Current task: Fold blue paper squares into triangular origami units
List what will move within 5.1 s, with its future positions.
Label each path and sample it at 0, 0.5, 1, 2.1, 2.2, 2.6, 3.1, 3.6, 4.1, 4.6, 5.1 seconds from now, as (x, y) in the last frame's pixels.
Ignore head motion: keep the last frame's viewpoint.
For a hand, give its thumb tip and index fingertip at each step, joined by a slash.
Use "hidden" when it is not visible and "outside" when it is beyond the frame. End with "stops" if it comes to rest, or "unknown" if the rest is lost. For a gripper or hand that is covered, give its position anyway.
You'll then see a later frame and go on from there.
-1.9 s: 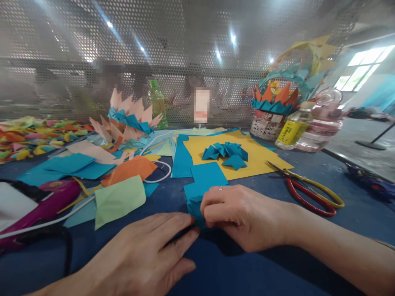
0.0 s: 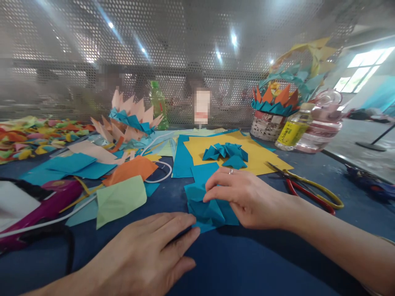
folded blue paper origami unit: (205, 212) (203, 208) (197, 211) (196, 208) (195, 208) (197, 208) (197, 207) (197, 208) (198, 207) (200, 210) (205, 212)
left hand: (191, 256)/(200, 233) (190, 256)/(199, 227) (189, 257)/(196, 225) (188, 254)/(198, 230) (188, 253)/(198, 230) (188, 251)/(196, 229) (185, 252)/(199, 231) (187, 250)/(195, 225) (194, 255)/(201, 227) (195, 257)/(198, 228) (195, 258)/(196, 229)
right hand: (226, 197)/(206, 205) (225, 209)/(217, 214) (209, 226)/(209, 225) (210, 215)/(207, 220) (211, 216)/(207, 220) (211, 218)/(204, 222) (215, 217)/(204, 225) (219, 220)/(208, 232) (222, 221)/(207, 232) (228, 218)/(220, 237) (227, 203)/(208, 215)

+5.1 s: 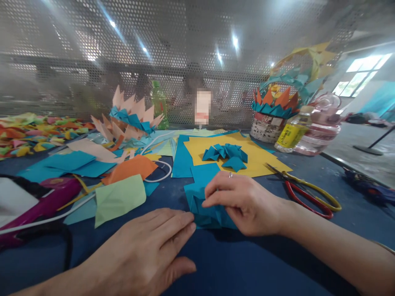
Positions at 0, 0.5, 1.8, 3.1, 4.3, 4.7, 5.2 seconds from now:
folded blue paper origami unit: (204, 212) (207, 211) (199, 197) (198, 199) (200, 196) (199, 193) (198, 192)
left hand: (194, 257)/(195, 229) (190, 256)/(197, 228) (200, 205)/(201, 202) (199, 207)/(199, 206) (181, 204)/(186, 216) (190, 198)/(187, 205) (189, 197)/(189, 195)
right hand: (227, 203)/(208, 216) (227, 199)/(213, 206) (210, 202)/(208, 199) (209, 196)/(208, 202) (217, 196)/(213, 207) (205, 200)/(213, 201) (207, 196)/(206, 189)

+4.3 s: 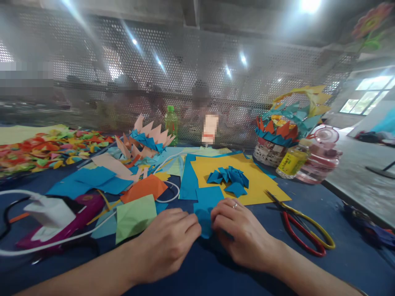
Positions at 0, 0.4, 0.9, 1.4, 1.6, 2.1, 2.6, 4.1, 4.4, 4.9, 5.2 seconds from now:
folded blue paper origami unit: (206, 224) (205, 219) (204, 217) (204, 220) (204, 219) (205, 218) (207, 217) (206, 213) stops
left hand: (190, 231)/(193, 241) (196, 223)/(193, 230) (196, 221)/(195, 219) (196, 223)/(195, 225) (196, 221)/(194, 225) (202, 218)/(197, 227) (205, 221)/(202, 224) (200, 216)/(186, 228) (200, 216)/(186, 228) (199, 213)/(185, 226) (199, 213)/(186, 228)
right hand: (220, 226)/(216, 236) (209, 226)/(217, 228) (211, 222)/(210, 215) (211, 225)/(212, 221) (209, 224)/(209, 220) (211, 217)/(219, 231) (212, 215)/(222, 228) (216, 216)/(218, 222) (217, 217)/(218, 222) (214, 215)/(217, 220) (215, 214)/(215, 217)

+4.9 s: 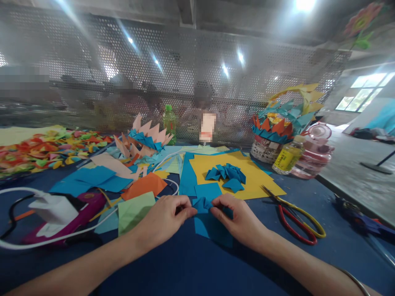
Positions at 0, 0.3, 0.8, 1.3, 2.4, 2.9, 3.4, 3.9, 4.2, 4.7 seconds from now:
folded blue paper origami unit: (203, 205) (203, 205) (203, 202) (204, 203) (202, 211) stops
left hand: (197, 207)/(185, 219) (197, 207)/(185, 221) (195, 196)/(195, 202) (200, 208)/(197, 202) (198, 218)/(197, 205) (196, 215)/(197, 214) (197, 213)/(200, 209) (193, 216)/(200, 210) (193, 216)/(201, 207) (193, 217)/(199, 213)
right hand: (212, 208)/(215, 214) (212, 208)/(213, 211) (213, 206)/(212, 206) (213, 207)/(211, 198) (210, 213)/(210, 210) (212, 216)/(208, 216) (211, 216)/(206, 213) (212, 217)/(203, 209) (211, 216)/(202, 207) (214, 216)/(207, 217)

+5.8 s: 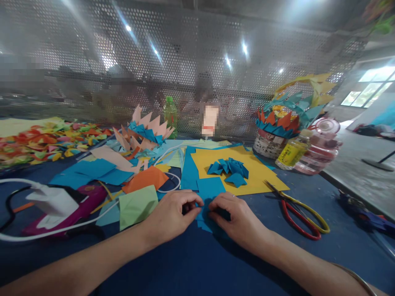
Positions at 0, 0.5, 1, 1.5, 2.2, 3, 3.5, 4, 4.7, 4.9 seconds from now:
left hand: (199, 207)/(202, 212) (196, 208)/(198, 218) (187, 213)/(193, 226) (188, 220)/(194, 226) (199, 222)/(203, 224) (199, 219)/(204, 219) (191, 221)/(199, 222) (187, 208)/(201, 215) (200, 211)/(196, 216) (202, 208)/(197, 213)
right hand: (214, 212)/(210, 215) (213, 211)/(209, 218) (216, 212)/(209, 222) (216, 216)/(210, 223) (218, 219)/(215, 223) (217, 217)/(213, 223) (220, 216)/(218, 223) (210, 212)/(208, 206) (210, 212)/(209, 203) (209, 209)/(214, 218)

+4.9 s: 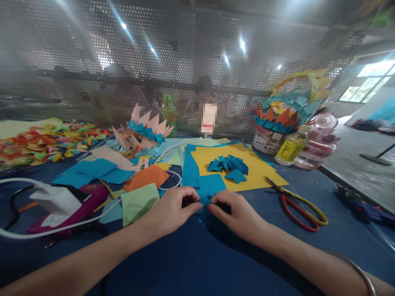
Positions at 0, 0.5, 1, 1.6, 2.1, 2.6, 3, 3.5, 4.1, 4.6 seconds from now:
folded blue paper origami unit: (205, 203) (204, 201) (209, 191) (252, 160) (236, 171) hidden hidden hidden hidden hidden
flat blue paper square: (214, 219) (214, 219) (214, 219) (214, 219) (214, 219) (214, 219) (221, 214) (214, 208) (208, 205) (207, 198)
left hand: (202, 204)/(198, 209) (204, 203)/(190, 210) (203, 188)/(184, 207) (204, 189)/(191, 211) (205, 192)/(192, 212) (205, 192)/(192, 213) (205, 194)/(193, 214) (209, 200)/(201, 200) (205, 199)/(188, 200) (206, 193)/(199, 198)
right hand: (209, 205)/(215, 213) (208, 203)/(219, 214) (217, 189)/(221, 199) (257, 165)/(259, 162) (244, 170)/(241, 173) (217, 222)/(227, 200) (217, 220)/(232, 204) (214, 198)/(215, 198) (221, 186)/(217, 181) (214, 209)/(213, 195)

